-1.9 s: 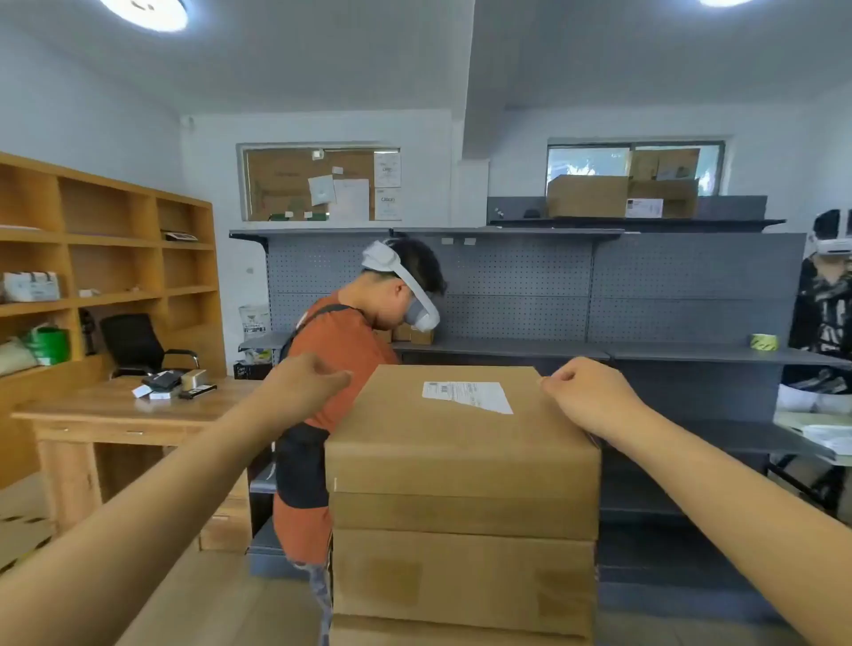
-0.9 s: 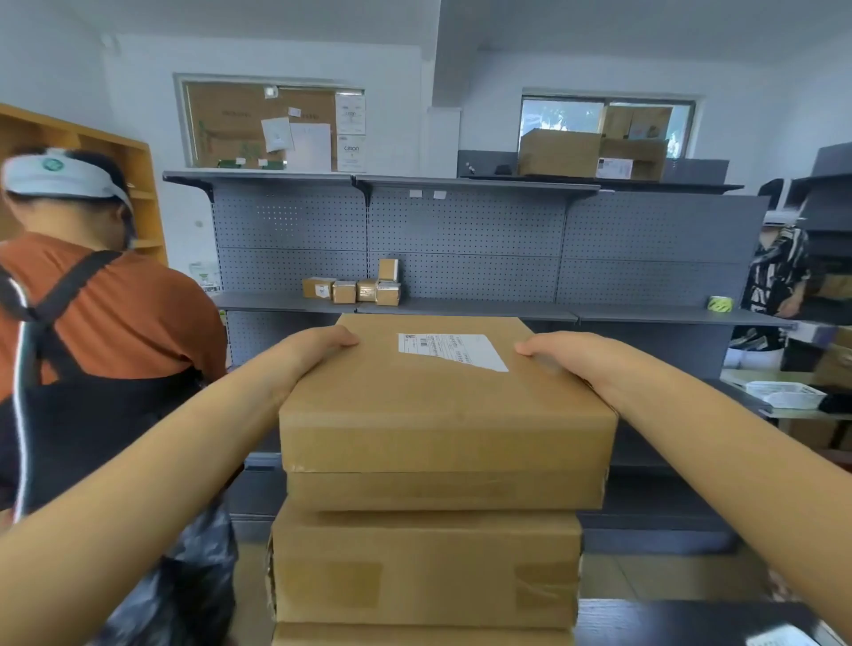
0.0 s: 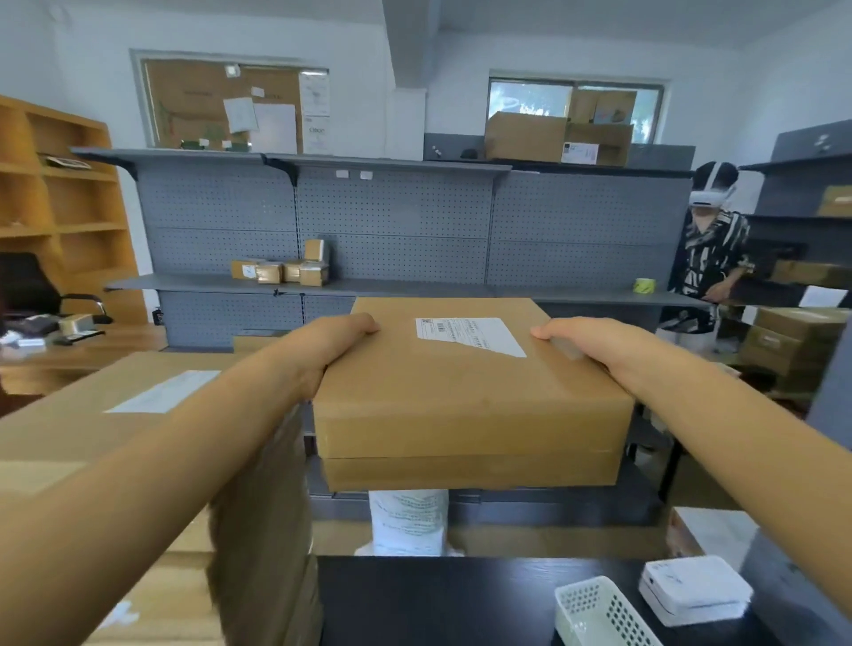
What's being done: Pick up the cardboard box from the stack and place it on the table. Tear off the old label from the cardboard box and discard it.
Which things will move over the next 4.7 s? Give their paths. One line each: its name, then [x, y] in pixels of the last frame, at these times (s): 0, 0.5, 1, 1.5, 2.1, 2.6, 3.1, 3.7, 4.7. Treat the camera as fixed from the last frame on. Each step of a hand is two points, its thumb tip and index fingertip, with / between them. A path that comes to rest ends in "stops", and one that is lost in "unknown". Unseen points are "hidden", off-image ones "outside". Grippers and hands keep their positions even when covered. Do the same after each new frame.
flat brown cardboard box: [469, 392] [490, 458] [476, 586] outside outside outside outside outside outside
torn white shipping label: [473, 334] [499, 409] [487, 545] outside outside outside outside outside outside
left hand: [380, 327]/[381, 345] [415, 396]/[417, 407] [410, 518]/[398, 510] [409, 625]/[388, 607] outside outside outside outside outside
right hand: [529, 330]/[539, 340] [548, 401]/[554, 412] [538, 538]/[544, 541] [531, 636]/[536, 628] outside outside outside outside outside

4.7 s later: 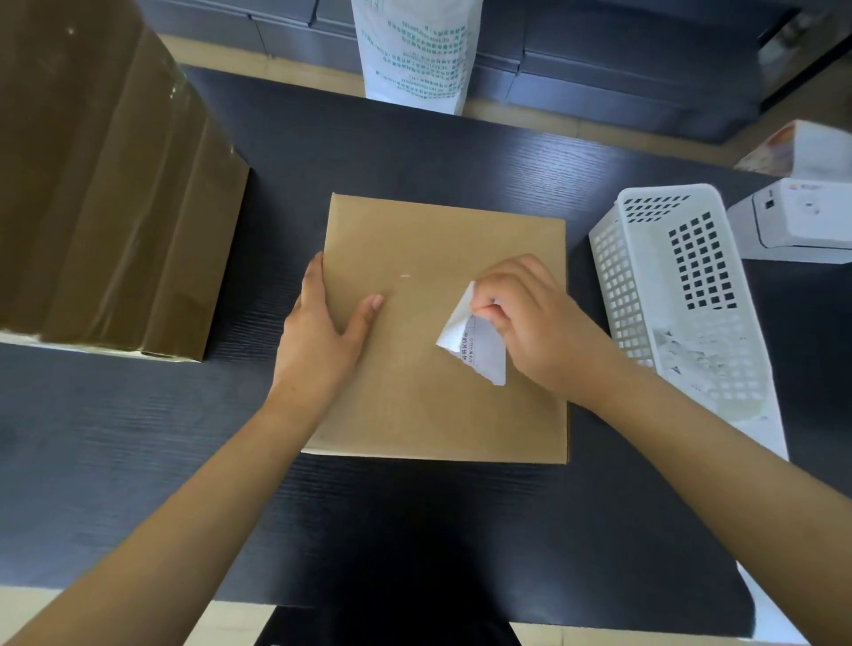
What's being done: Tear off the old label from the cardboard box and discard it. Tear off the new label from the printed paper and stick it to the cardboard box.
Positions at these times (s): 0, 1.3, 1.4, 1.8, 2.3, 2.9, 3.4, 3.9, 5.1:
flat brown cardboard box: [439, 333] [445, 333] [443, 331] [436, 315] stops
torn white shipping label: [474, 336] [464, 253] [472, 258] [510, 305] [751, 354] [672, 347] hidden hidden hidden
long strip of printed labels: [769, 446] [769, 446] [769, 446] [769, 446] [769, 446] [769, 446] [769, 446] [748, 466] [784, 486]
small white plastic basket: [682, 300] [682, 300] [682, 300] [682, 300] [682, 300] [683, 300] [707, 289] [700, 298] [700, 298]
left hand: [378, 292]/[317, 246] [383, 284]/[326, 218] [382, 281]/[331, 216] [510, 348]/[516, 269] [803, 377]/[777, 348] [669, 338]/[672, 324] [728, 336]/[738, 308] [824, 558]/[832, 513] outside/[815, 523]
right hand: [493, 300]/[490, 313] [474, 281]/[484, 256] [479, 295]/[492, 267] [517, 326]/[549, 290] [779, 373]/[776, 331] [739, 385]/[740, 378] [786, 387]/[782, 393] [797, 538]/[797, 515] [849, 591]/[819, 538]

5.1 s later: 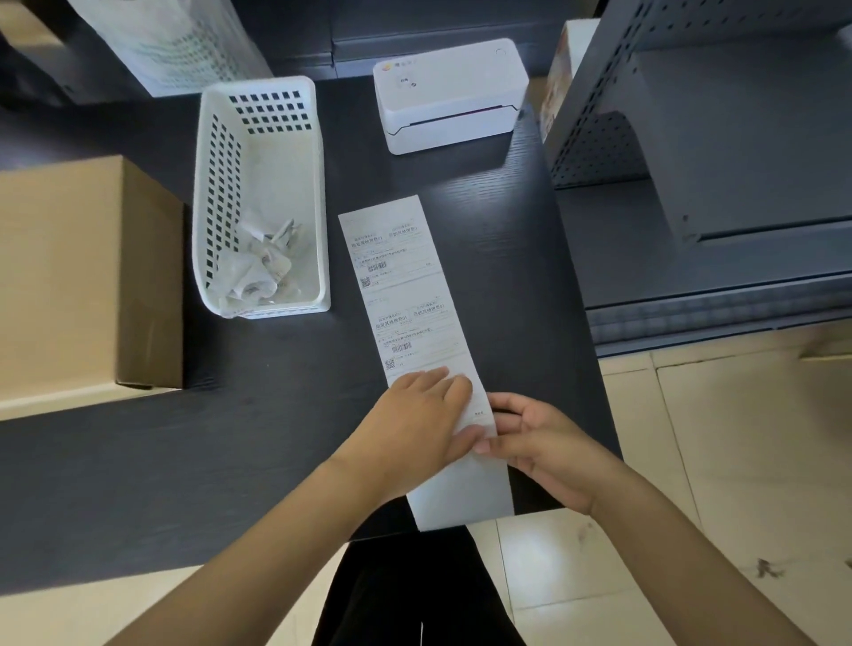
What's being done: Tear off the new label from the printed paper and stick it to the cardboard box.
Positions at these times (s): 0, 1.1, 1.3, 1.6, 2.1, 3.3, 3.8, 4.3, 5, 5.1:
square white shipping label: hidden [462, 426] [457, 429] [456, 428] [438, 423] [287, 300] [226, 349] outside outside outside
long strip of printed labels: [426, 360] [429, 361] [432, 366] [434, 367] [425, 366] [438, 373] [357, 330] stops
left hand: [485, 423]/[466, 390] [476, 426]/[473, 417] [476, 428]/[470, 426] [472, 421]/[468, 422] [466, 427]/[459, 416] [220, 277]/[244, 291] [211, 310]/[233, 334] outside outside outside
right hand: [471, 445]/[462, 402] [474, 433]/[482, 421] [470, 446]/[473, 435] [470, 436]/[473, 426] [467, 436]/[466, 433] [504, 442]/[506, 425] [340, 357]/[330, 350] [39, 302]/[1, 276] outside outside

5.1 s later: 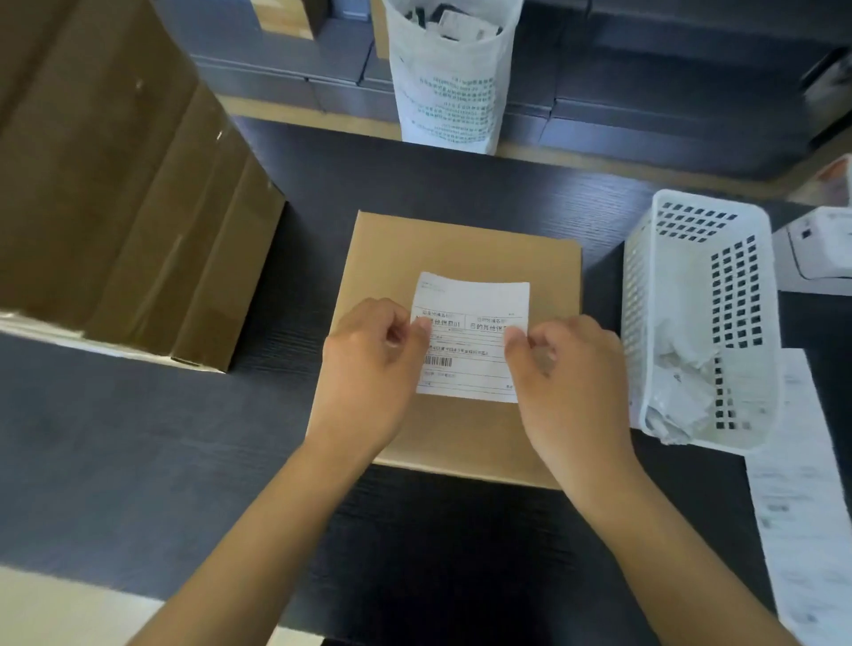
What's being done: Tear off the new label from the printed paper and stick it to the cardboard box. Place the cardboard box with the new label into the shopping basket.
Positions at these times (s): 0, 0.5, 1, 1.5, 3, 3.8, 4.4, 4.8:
flat brown cardboard box: [455, 346] [455, 346] [455, 346] [455, 346] [523, 439] outside outside outside
square white shipping label: [469, 337] [455, 333] [449, 335] [444, 333] [557, 447] hidden hidden hidden
left hand: [421, 312]/[414, 339] [417, 318]/[398, 333] [437, 333]/[447, 298] [420, 325]/[410, 273] [446, 361]/[444, 328] unknown
right hand: [514, 327]/[519, 355] [493, 333]/[511, 351] [458, 325]/[471, 279] [452, 330]/[490, 279] [694, 493]/[716, 482] unknown

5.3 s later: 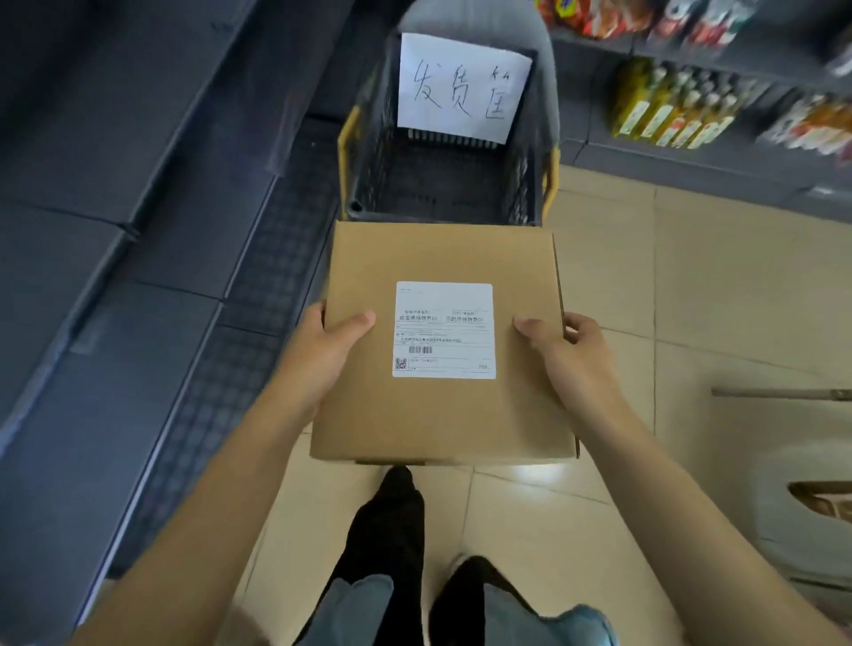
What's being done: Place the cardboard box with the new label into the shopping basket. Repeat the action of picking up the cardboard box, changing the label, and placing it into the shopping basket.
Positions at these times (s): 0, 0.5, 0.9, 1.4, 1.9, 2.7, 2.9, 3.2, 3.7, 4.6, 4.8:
flat brown cardboard box: [445, 342] [454, 178] [458, 144] [453, 169] [451, 188] [448, 193] [447, 188] [447, 187] [447, 187] [447, 187] hidden
square white shipping label: [445, 330] [455, 160] [458, 124] [455, 152] [452, 173] [447, 176] [447, 170] [449, 169] [449, 169] [449, 169] hidden
left hand: [371, 306]/[357, 305] [400, 118]/[369, 126] [414, 80]/[392, 86] [416, 113]/[404, 118] [423, 145]/[407, 145] [420, 150]/[403, 148] [420, 144]/[399, 135] [428, 121]/[417, 106] [433, 3]/outside outside outside
right hand: [524, 313]/[551, 310] [516, 132]/[538, 147] [509, 93]/[526, 111] [493, 127]/[512, 144] [486, 152]/[503, 161] [479, 158]/[500, 162] [479, 161]/[502, 158] [473, 131]/[490, 128] [485, 13]/[495, 1] outside outside

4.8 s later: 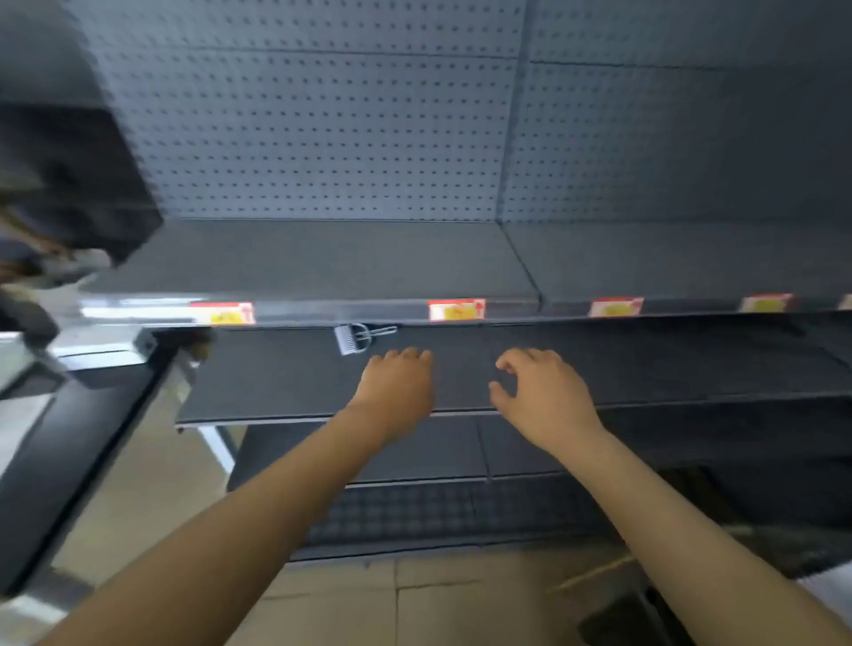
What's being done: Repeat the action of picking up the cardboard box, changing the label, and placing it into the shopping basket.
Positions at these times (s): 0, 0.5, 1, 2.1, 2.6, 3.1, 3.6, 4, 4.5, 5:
left hand: [425, 380]/[424, 363] outside outside unknown
right hand: [491, 375]/[497, 356] outside outside outside outside outside outside outside outside outside

